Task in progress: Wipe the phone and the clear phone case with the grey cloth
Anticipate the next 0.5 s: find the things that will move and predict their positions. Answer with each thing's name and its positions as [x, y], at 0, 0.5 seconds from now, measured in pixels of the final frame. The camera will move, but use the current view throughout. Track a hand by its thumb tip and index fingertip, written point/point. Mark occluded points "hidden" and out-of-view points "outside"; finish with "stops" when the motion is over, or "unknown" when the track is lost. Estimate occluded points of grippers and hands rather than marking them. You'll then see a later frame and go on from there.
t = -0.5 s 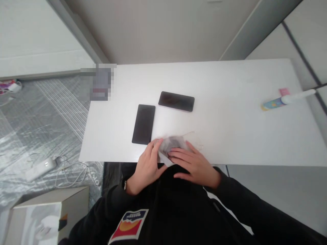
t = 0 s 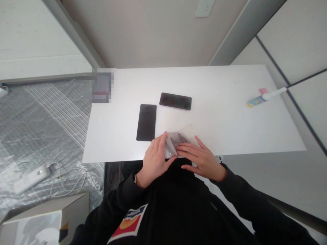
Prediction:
grey cloth: [175, 144] [185, 128]
right hand: [180, 164]/[176, 151] [182, 152]/[178, 142]

